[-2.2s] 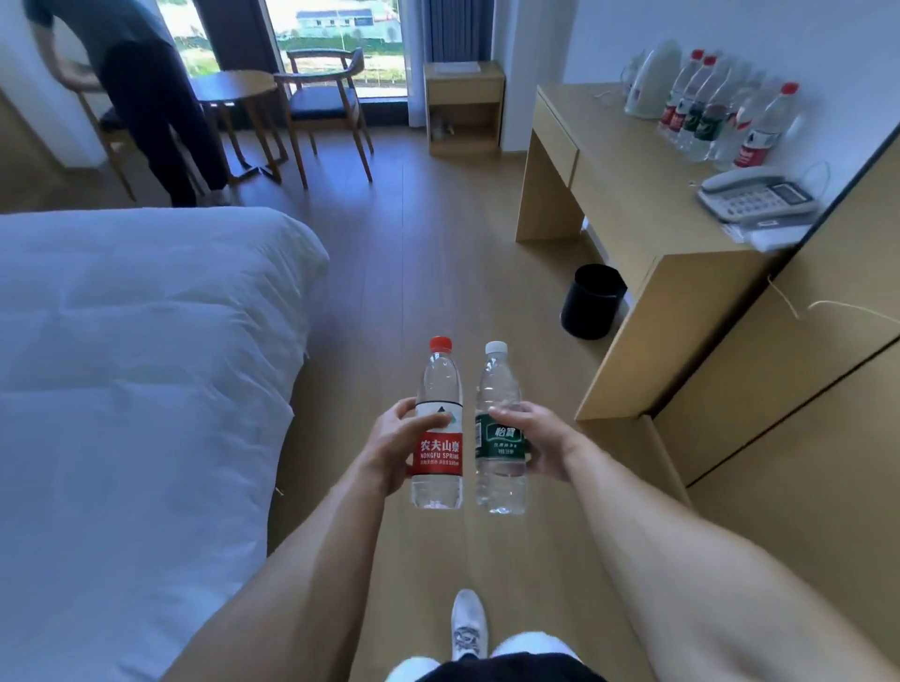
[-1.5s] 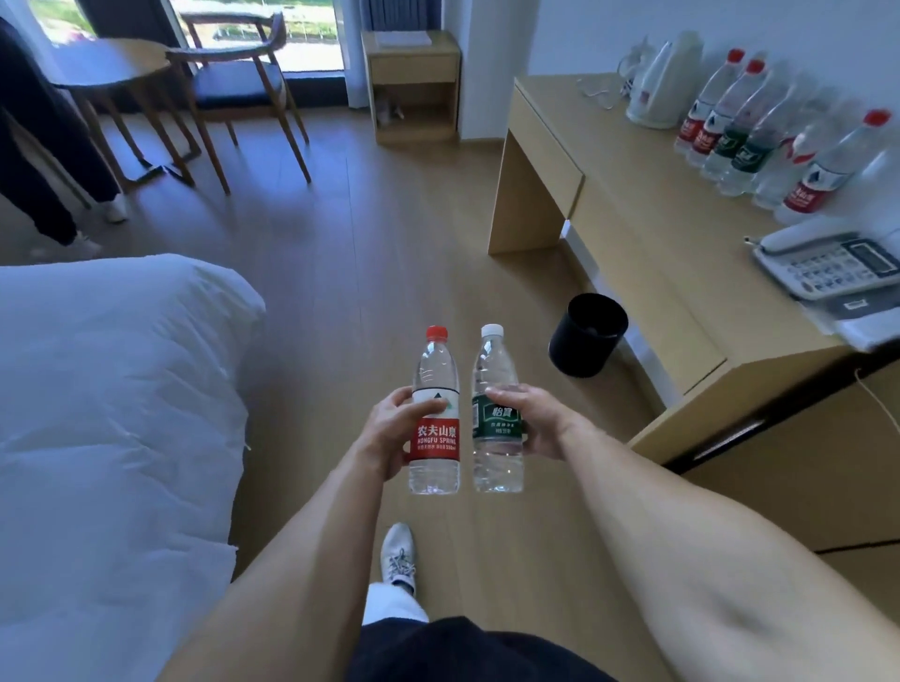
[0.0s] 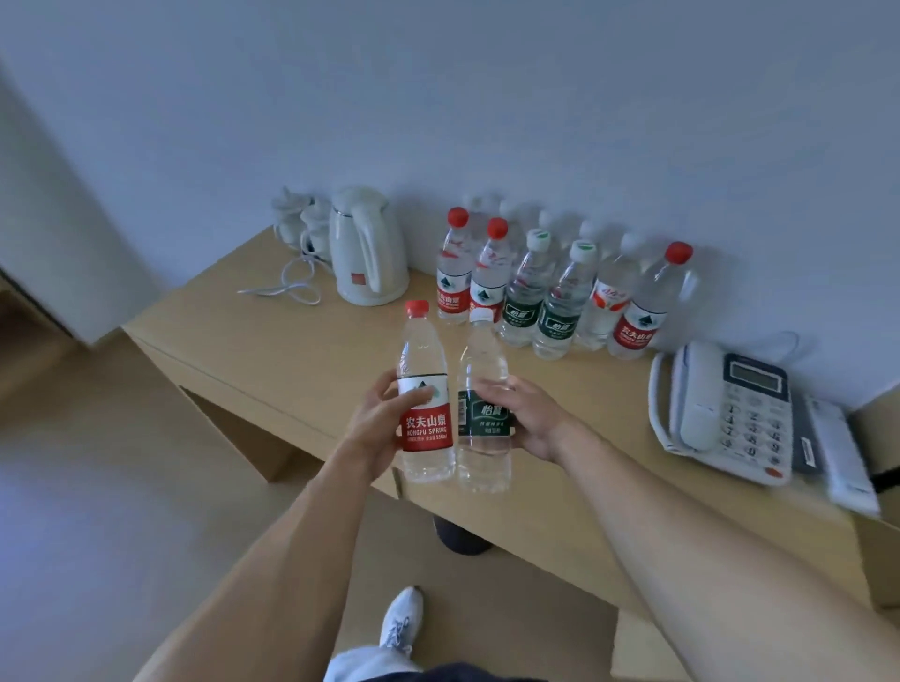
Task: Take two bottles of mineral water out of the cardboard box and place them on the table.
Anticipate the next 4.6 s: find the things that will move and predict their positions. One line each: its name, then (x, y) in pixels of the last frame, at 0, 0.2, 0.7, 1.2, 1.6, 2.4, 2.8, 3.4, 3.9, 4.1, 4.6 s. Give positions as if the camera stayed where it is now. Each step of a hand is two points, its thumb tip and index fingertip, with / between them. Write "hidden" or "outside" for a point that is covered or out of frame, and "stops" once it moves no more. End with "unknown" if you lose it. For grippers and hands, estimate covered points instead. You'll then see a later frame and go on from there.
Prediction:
red-label Nongfu Spring water bottle: (423, 397) (474, 360) (552, 352) (573, 351) (573, 355) (582, 351) (603, 322) (609, 313) stops
green-label C'estbon water bottle: (484, 405) (531, 374) (629, 364) (648, 371) (646, 372) (651, 364) (651, 365) (650, 366) (653, 360) (657, 351) (653, 321)
left hand: (435, 396)/(423, 374) (483, 366)/(477, 343) (546, 377)/(556, 335) (571, 381)/(581, 333) (570, 386)/(580, 334) (602, 324)/(611, 298) (621, 290)/(624, 274) (626, 276)/(632, 255) (623, 284)/(639, 251) (614, 284)/(633, 248) (600, 275)/(621, 233)
right hand: (469, 391)/(474, 391) (519, 363)/(528, 364) (605, 385)/(637, 352) (626, 400)/(658, 358) (625, 399)/(656, 355) (640, 355)/(668, 323) (645, 359)/(668, 327) (644, 357)/(668, 325) (647, 353)/(674, 327) (651, 344)/(677, 315) (652, 310)/(672, 281)

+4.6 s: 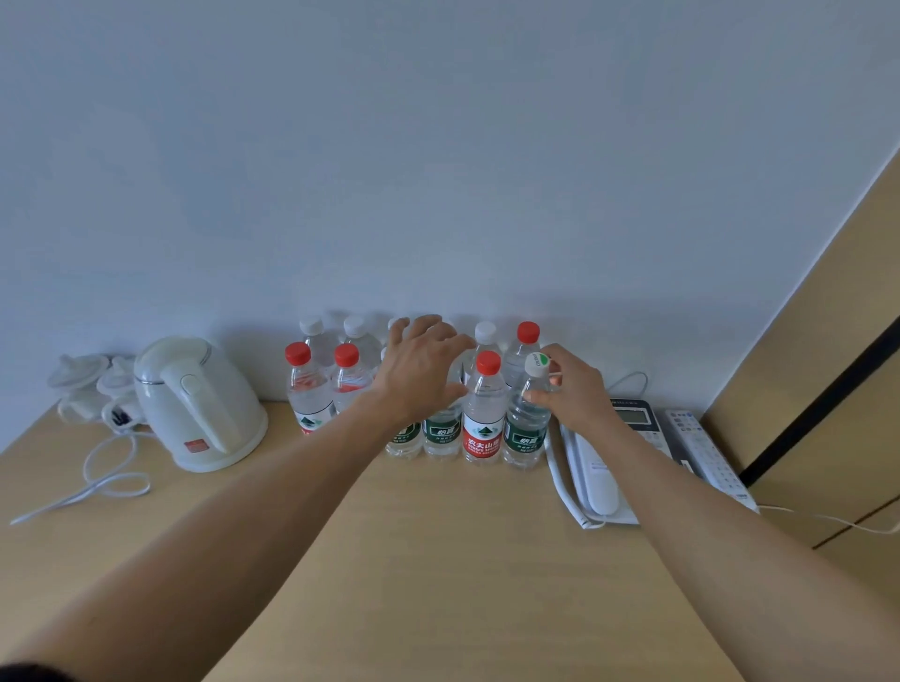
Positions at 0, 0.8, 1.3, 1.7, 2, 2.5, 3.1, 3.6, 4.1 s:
left hand: (466, 383)/(472, 335) (447, 364)/(454, 321) (451, 308)/(457, 281) (529, 314)/(536, 294) (651, 382)/(661, 359) outside outside unknown
right hand: (524, 397)/(532, 364) (529, 398)/(534, 363) (551, 338)/(545, 327) (593, 347)/(606, 337) (708, 430)/(715, 425) outside unknown

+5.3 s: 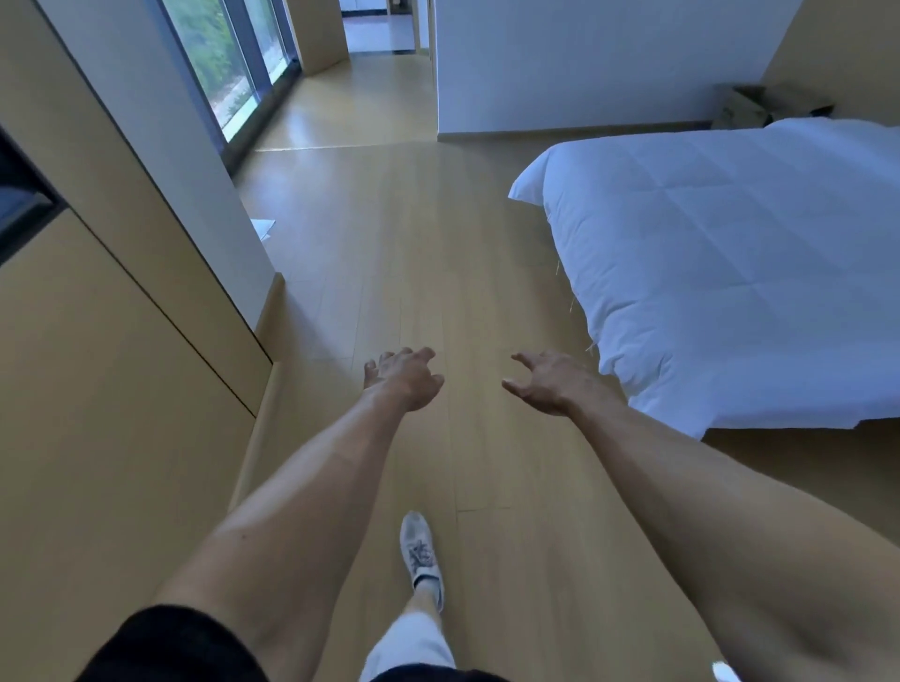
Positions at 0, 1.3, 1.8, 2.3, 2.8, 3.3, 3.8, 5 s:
left hand: (440, 374)/(429, 352) (458, 127)/(453, 127) (453, 95)/(451, 96) (460, 72)/(459, 72) (478, 44)/(476, 44) (500, 37)/(501, 38) (537, 27)/(541, 28) (657, 13)/(662, 16)
right hand: (502, 378)/(515, 355) (491, 133)/(496, 133) (478, 96)/(484, 98) (479, 75)/(484, 77) (492, 49)/(496, 52) (512, 42)/(518, 46) (544, 32)/(552, 34) (662, 23)/(671, 28)

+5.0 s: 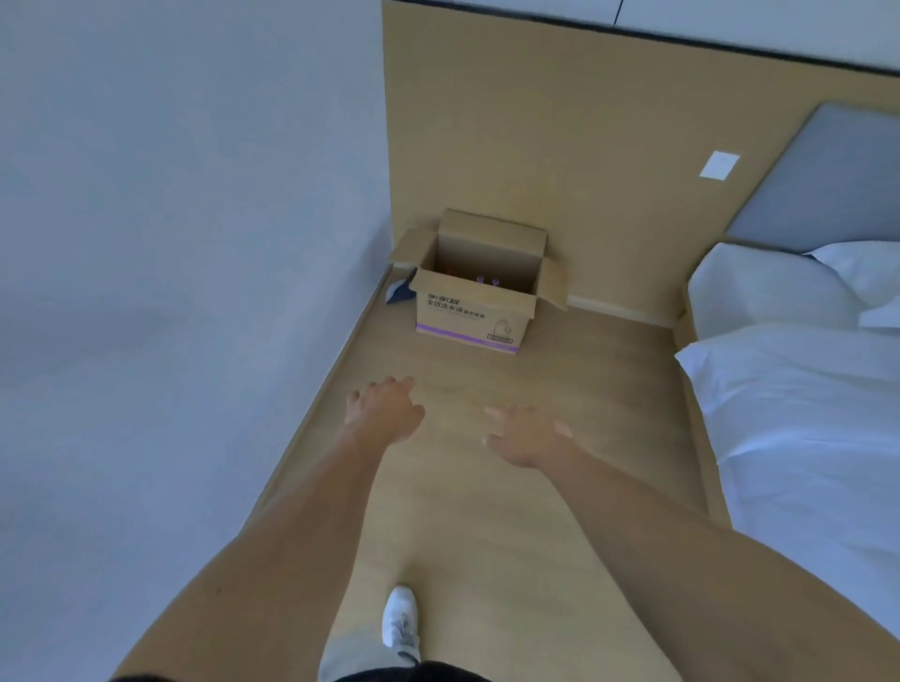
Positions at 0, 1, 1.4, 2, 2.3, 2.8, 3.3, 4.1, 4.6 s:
blue-capped Ganten water bottle: hidden (468, 293) (468, 293) (468, 293) (468, 293) (468, 295) (467, 300) (478, 254) (488, 206)
blue-capped Ganten water bottle: hidden (489, 299) (489, 299) (489, 299) (489, 299) (489, 298) (488, 304) (495, 259) (507, 211)
left hand: (414, 405)/(411, 382) (451, 210)/(449, 209) (469, 196)/(468, 194) (473, 217)/(472, 217) (472, 262)/(471, 257) (464, 300)/(465, 290) (463, 306)/(466, 296) (476, 259)/(477, 255) (494, 204)/(493, 211)
right hand: (485, 435)/(491, 407) (480, 225)/(484, 227) (496, 207)/(503, 209) (493, 226)/(498, 228) (492, 268)/(496, 265) (488, 301)/(495, 291) (486, 309)/(491, 299) (495, 263)/(498, 256) (511, 205)/(508, 209)

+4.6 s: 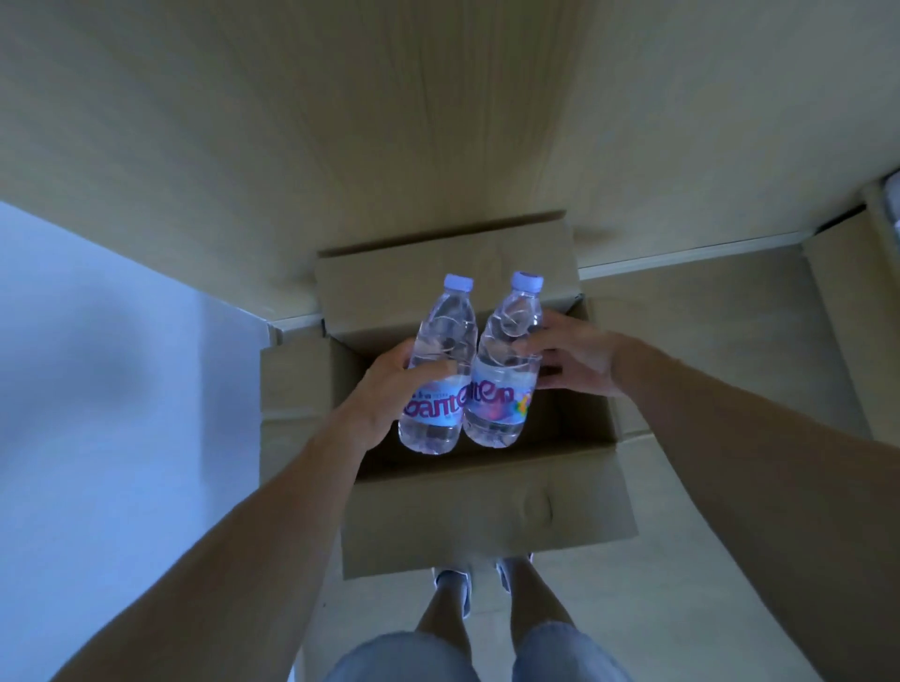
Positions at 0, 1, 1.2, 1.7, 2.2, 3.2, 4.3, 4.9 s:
blue-capped Ganten water bottle: (440, 368) (554, 291) (701, 366) outside hidden hidden hidden hidden
blue-capped Ganten water bottle: (506, 364) (668, 346) (814, 441) outside hidden hidden hidden hidden
left hand: (458, 370)/(456, 354) (595, 295)/(579, 266) (767, 407)/(726, 321) outside unknown
right hand: (514, 355)/(496, 330) (662, 344)/(635, 295) (852, 437)/(777, 377) outside unknown

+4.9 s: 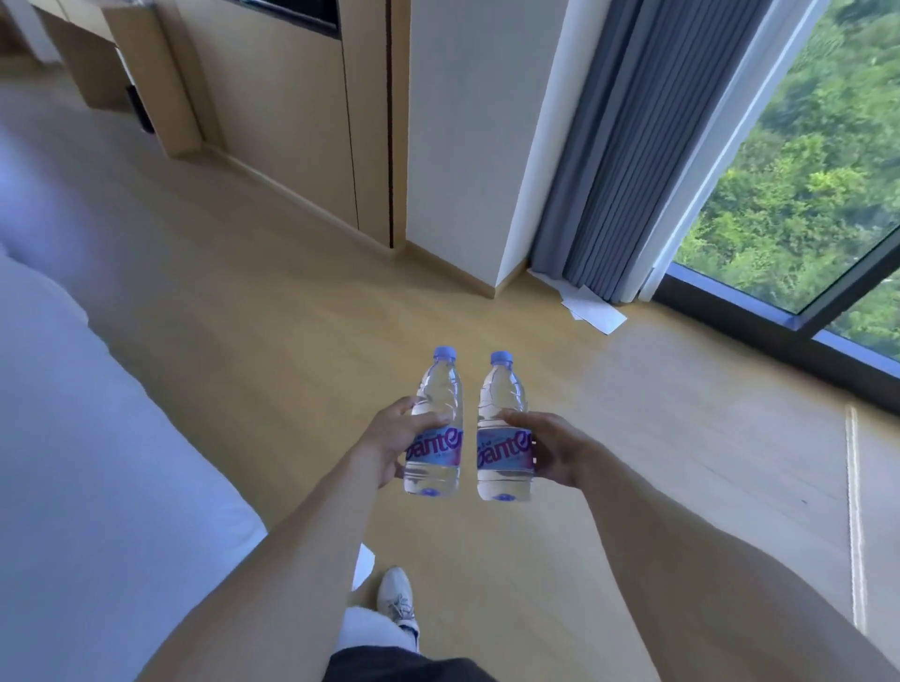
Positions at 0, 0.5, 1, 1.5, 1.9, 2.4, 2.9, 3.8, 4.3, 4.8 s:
blue-capped Ganten water bottle: (436, 425) (348, 281) (292, 196) (234, 151) (175, 111) (129, 99) (77, 66) (22, 25) outside outside
blue-capped Ganten water bottle: (503, 429) (403, 279) (337, 204) (276, 158) (216, 119) (167, 104) (116, 71) (55, 27) (28, 13) (19, 2)
left hand: (453, 420)/(440, 406) (361, 272)/(353, 276) (303, 184)/(294, 197) (240, 138)/(236, 153) (181, 102)/(178, 112) (133, 89)/(131, 101) (82, 59)/(78, 67) (24, 18)/(23, 27) outside outside
right hand: (497, 421)/(494, 427) (397, 270)/(397, 284) (330, 195)/(331, 211) (271, 150)/(268, 165) (210, 111)/(210, 126) (162, 100)/(161, 109) (108, 62)/(110, 79) (47, 19)/(51, 33) (20, 6)/(25, 20) outside/(21, 9)

